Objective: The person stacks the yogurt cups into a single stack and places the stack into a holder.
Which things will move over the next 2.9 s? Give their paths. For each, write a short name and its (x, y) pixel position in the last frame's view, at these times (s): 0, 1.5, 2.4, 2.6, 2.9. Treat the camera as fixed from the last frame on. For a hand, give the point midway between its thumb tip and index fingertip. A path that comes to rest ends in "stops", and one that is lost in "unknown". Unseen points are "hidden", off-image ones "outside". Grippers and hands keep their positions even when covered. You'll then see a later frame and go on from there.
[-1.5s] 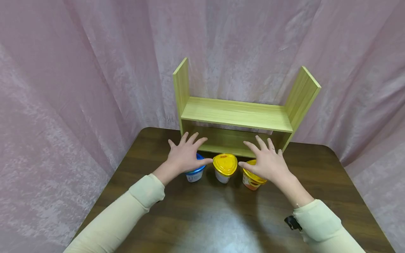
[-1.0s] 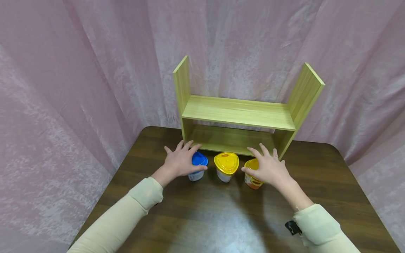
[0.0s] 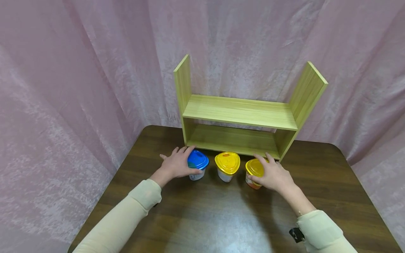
orange-labelled yogurt cup with yellow lid: (254, 173) (253, 172) (260, 163) (259, 159) (255, 152)
right hand: (249, 165) (250, 166) (257, 158) (257, 153) (253, 146)

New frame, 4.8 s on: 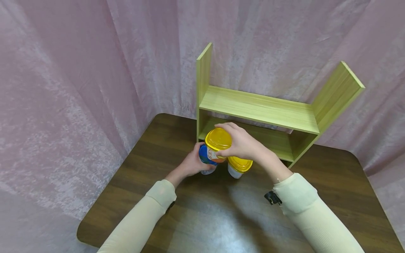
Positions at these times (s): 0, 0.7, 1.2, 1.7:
orange-labelled yogurt cup with yellow lid: (218, 145) (211, 144) stops
right hand: (214, 140) (206, 137) stops

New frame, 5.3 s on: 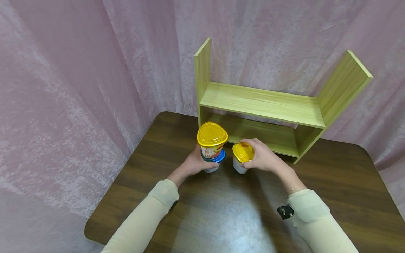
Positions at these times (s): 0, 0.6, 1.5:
white yogurt cup with yellow lid: (242, 157) (242, 154) (248, 144)
right hand: (238, 153) (237, 150) (246, 138)

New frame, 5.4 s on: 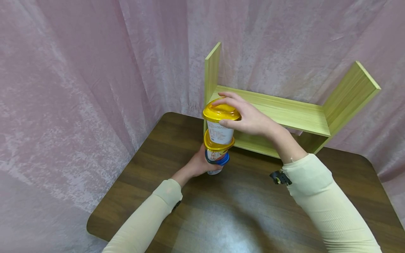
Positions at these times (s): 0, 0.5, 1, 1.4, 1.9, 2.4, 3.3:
right hand: (214, 115) (215, 110) (216, 113) (215, 112) (218, 113) (220, 111) (252, 111)

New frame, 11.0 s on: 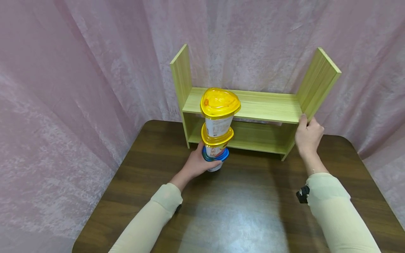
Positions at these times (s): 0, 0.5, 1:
yogurt cup with blue lid: (216, 160) (220, 158) (223, 155)
orange-labelled yogurt cup with yellow lid: (216, 143) (221, 141) (226, 137)
white yogurt cup with yellow lid: (220, 112) (223, 107) (232, 102)
left hand: (214, 150) (219, 148) (222, 144)

